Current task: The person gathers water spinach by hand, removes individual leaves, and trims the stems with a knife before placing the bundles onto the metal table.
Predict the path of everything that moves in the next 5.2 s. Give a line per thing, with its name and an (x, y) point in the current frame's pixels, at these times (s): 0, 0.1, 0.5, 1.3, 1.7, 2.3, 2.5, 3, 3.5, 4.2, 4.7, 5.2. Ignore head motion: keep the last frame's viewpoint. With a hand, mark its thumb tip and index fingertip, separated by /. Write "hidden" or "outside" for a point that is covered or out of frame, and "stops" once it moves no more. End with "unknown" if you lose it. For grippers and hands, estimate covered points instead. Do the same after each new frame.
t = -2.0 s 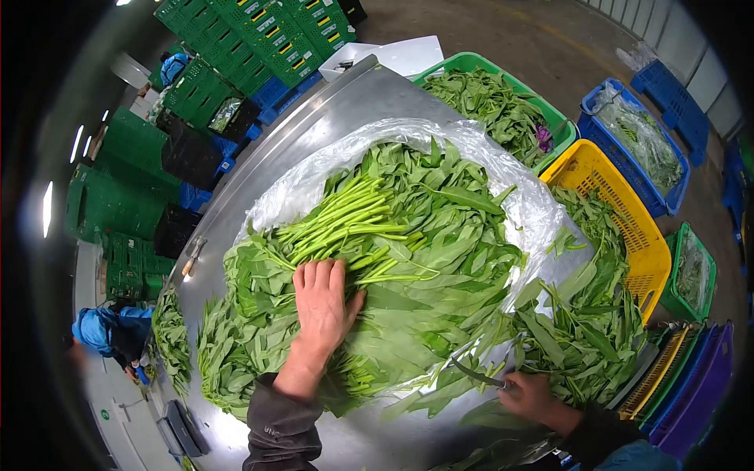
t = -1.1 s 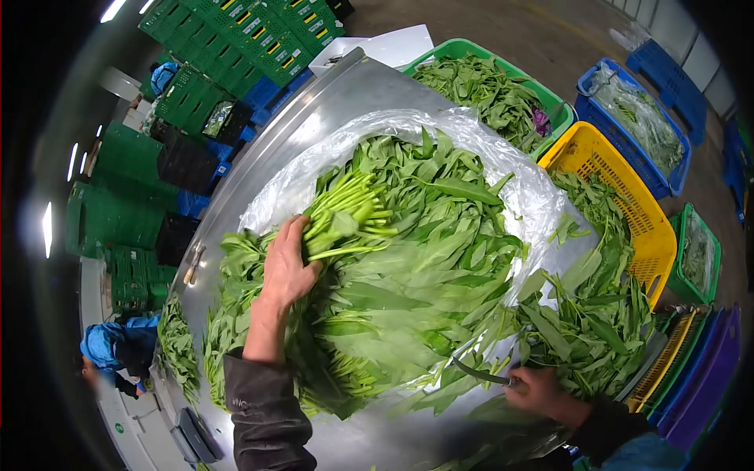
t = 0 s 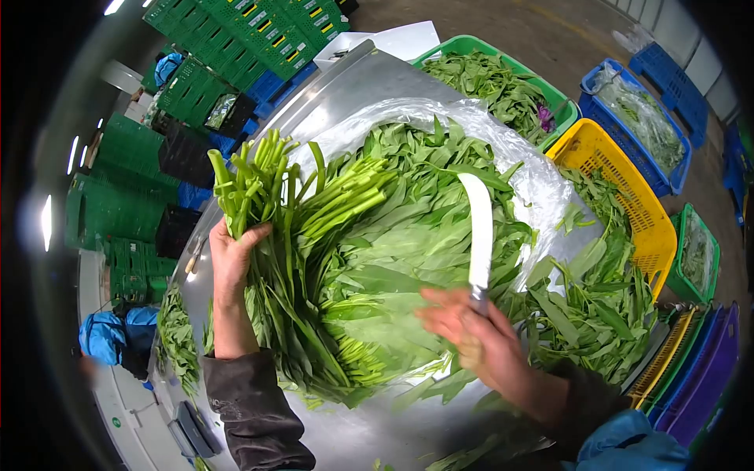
curved knife with wooden handle: (479, 268) (430, 246) (374, 210) (411, 198) (381, 190) (413, 170) (418, 179) (401, 187) (408, 193) (326, 150) (356, 174) (385, 276)
bunch of water spinach: (265, 253) (274, 249) (245, 253) (286, 248) (245, 256) (277, 250) (317, 246) (297, 251) (261, 250) (299, 247) (206, 291) (217, 466)
left hand: (266, 230)/(263, 210) (267, 231)/(264, 211) (237, 227)/(231, 205) (291, 225)/(280, 203) (227, 234)/(219, 213) (279, 214)/(271, 201) (336, 232)/(320, 201) (295, 215)/(281, 193) (256, 217)/(243, 200) (301, 235)/(282, 196) (180, 278)/(152, 261) outside/(188, 460)
right hand: (462, 314)/(440, 300) (417, 284)/(394, 268) (359, 220)/(349, 222) (397, 212)/(381, 214) (363, 208)/(348, 203) (386, 192)/(380, 190) (398, 199)/(394, 198) (380, 208)/(373, 209) (388, 216)/(380, 216) (311, 184)/(301, 188) (338, 194)/(337, 198) (377, 333)/(370, 321)

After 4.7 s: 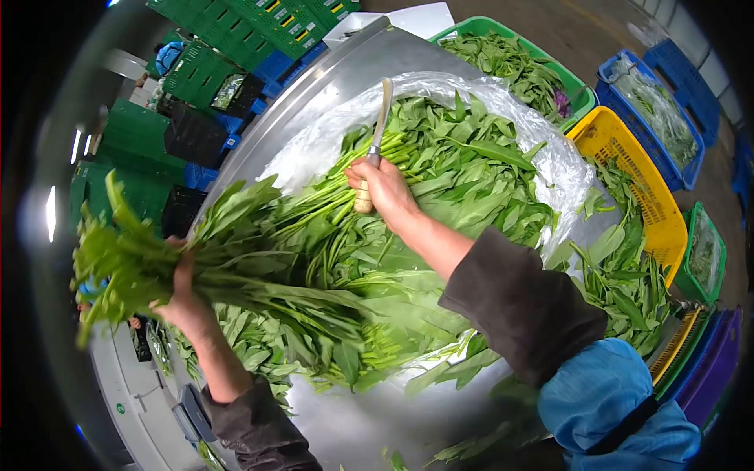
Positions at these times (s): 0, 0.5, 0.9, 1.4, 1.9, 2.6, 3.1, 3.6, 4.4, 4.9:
curved knife with wooden handle: (375, 147) (407, 254) (422, 439) (373, 416) (459, 422) stops
bunch of water spinach: (212, 268) (222, 457) (337, 452) (334, 447) (324, 458) (341, 454) (336, 460) (340, 449) (334, 463) outside
left hand: (184, 255)/(155, 239) (219, 466)/(192, 451) (378, 445)/(332, 430) (369, 432)/(335, 421) (365, 443)/(325, 430) (297, 443)/(293, 430) (314, 462)/(290, 445) outside/(317, 459) outside/(300, 463) outside
right hand: (356, 166)/(354, 170) (399, 313)/(391, 301) (415, 462)/(415, 446) (376, 441)/(382, 430) (465, 451)/(467, 439) outside outside/(393, 470) (349, 462)/(349, 462) outside (353, 467)/(352, 446)

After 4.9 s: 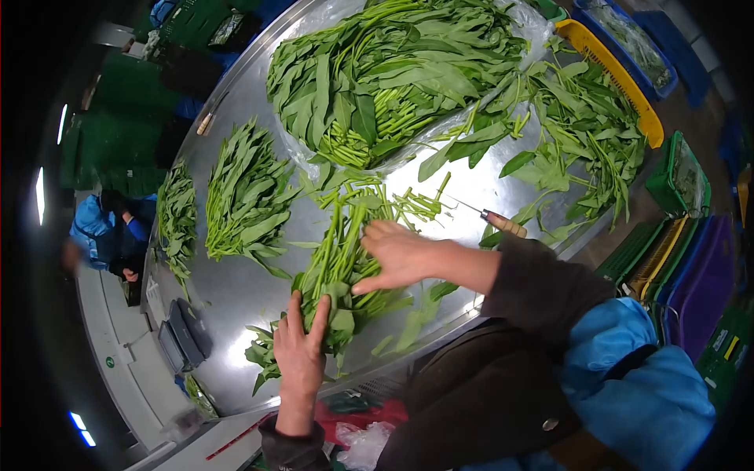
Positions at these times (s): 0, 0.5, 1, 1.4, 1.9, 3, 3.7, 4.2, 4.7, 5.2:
bunch of water spinach: (330, 288) (337, 308) (335, 312) (343, 321) (347, 321) (343, 315) (350, 317) (333, 311) (319, 309) (333, 313)
left hand: (307, 335)/(325, 298) (304, 356)/(316, 331) (310, 355)/(326, 336) (308, 363)/(313, 350) (315, 367)/(287, 343) (317, 360)/(287, 340) (329, 363)/(280, 336) (311, 359)/(265, 338) (304, 358)/(269, 355) (319, 356)/(280, 345)
right hand: (363, 272)/(362, 239) (410, 194)/(410, 198) (365, 279)/(362, 253) (399, 190)/(395, 192) (429, 178)/(422, 189) (355, 262)/(362, 267) (392, 297)/(376, 291) (433, 216)/(436, 200) (366, 262)/(364, 233) (348, 286)/(341, 282)

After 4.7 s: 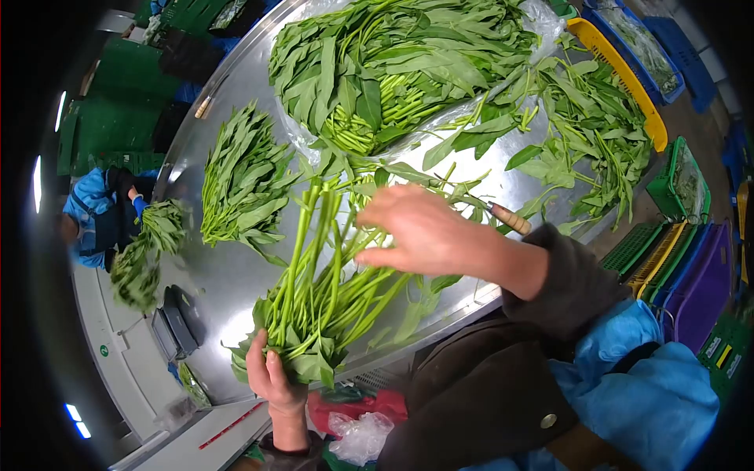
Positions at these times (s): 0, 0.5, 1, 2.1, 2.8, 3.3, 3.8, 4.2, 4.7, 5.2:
bunch of water spinach: (318, 300) (333, 304) (339, 307) (325, 319) (319, 314) (318, 314) (331, 320) (328, 320) (334, 318) (311, 311)
left hand: (301, 350)/(265, 348) (316, 348)/(277, 338) (314, 352)/(278, 343) (310, 355)/(264, 323) (316, 354)/(265, 322) (320, 357)/(271, 322) (334, 367)/(286, 321) (330, 366)/(297, 324) (329, 364)/(291, 321) (317, 350)/(262, 319)
right hand: (370, 252)/(368, 222) (350, 277)/(342, 272) (362, 242)/(359, 242) (383, 240)/(387, 265) (387, 263)/(391, 255) (367, 265)/(365, 249) (382, 299)/(353, 289) (381, 290)/(362, 288) (432, 191)/(422, 199) (392, 332)/(370, 305)

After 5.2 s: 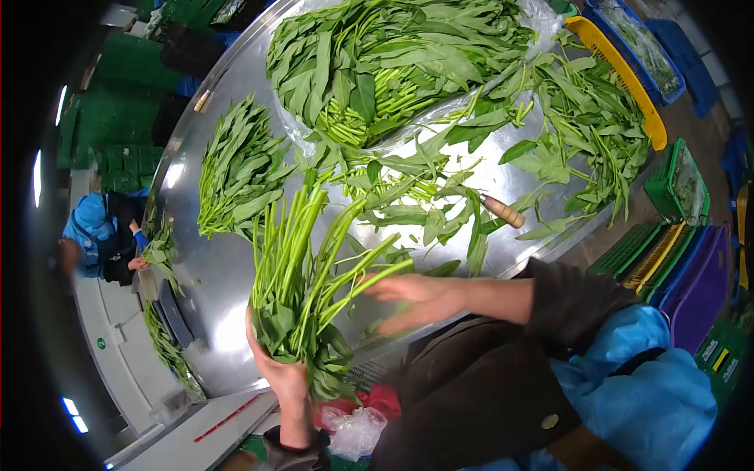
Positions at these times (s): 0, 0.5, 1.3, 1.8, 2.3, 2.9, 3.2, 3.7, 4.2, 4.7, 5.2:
bunch of water spinach: (300, 300) (322, 308) (333, 306) (334, 304) (327, 309) (347, 308) (346, 307) (365, 303) (401, 281) (359, 309) (267, 364)
left hand: (305, 339)/(252, 307) (320, 355)/(267, 316) (331, 376)/(315, 322) (330, 371)/(319, 322) (326, 371)/(314, 330) (351, 359)/(298, 307) (352, 353)/(297, 307) (366, 351)/(318, 303) (382, 339)/(352, 290) (337, 364)/(318, 333) (273, 397)/(275, 374)
right hand: (378, 322)/(358, 295) (443, 194)/(423, 196) (373, 289)/(369, 279) (400, 254)/(396, 246) (416, 179)/(424, 159) (388, 296)/(378, 282) (426, 294)/(429, 290) (420, 261)/(405, 249) (468, 168)/(455, 183) (477, 136)/(446, 143) (367, 324)/(349, 322)

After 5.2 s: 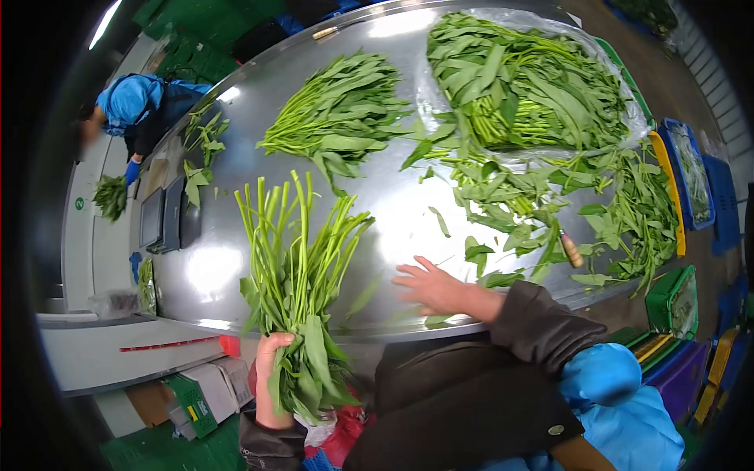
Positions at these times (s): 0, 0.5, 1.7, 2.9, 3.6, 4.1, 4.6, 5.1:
bunch of water spinach: (297, 300) (305, 293) (320, 299) (330, 271) (326, 273) stops
left hand: (288, 341)/(297, 316) (281, 336)/(297, 308) (304, 354)/(311, 316) (310, 312)/(305, 268) (339, 279)/(320, 255) (333, 294)/(312, 270) (365, 311)/(362, 302) (344, 290)/(320, 278)
right hand: (422, 303)/(405, 293) (401, 259)/(393, 233) (398, 230)/(397, 228) (475, 246)/(477, 240) (398, 286)/(393, 284) (381, 251)/(380, 248) (338, 242)/(328, 238) (349, 268)/(348, 267)

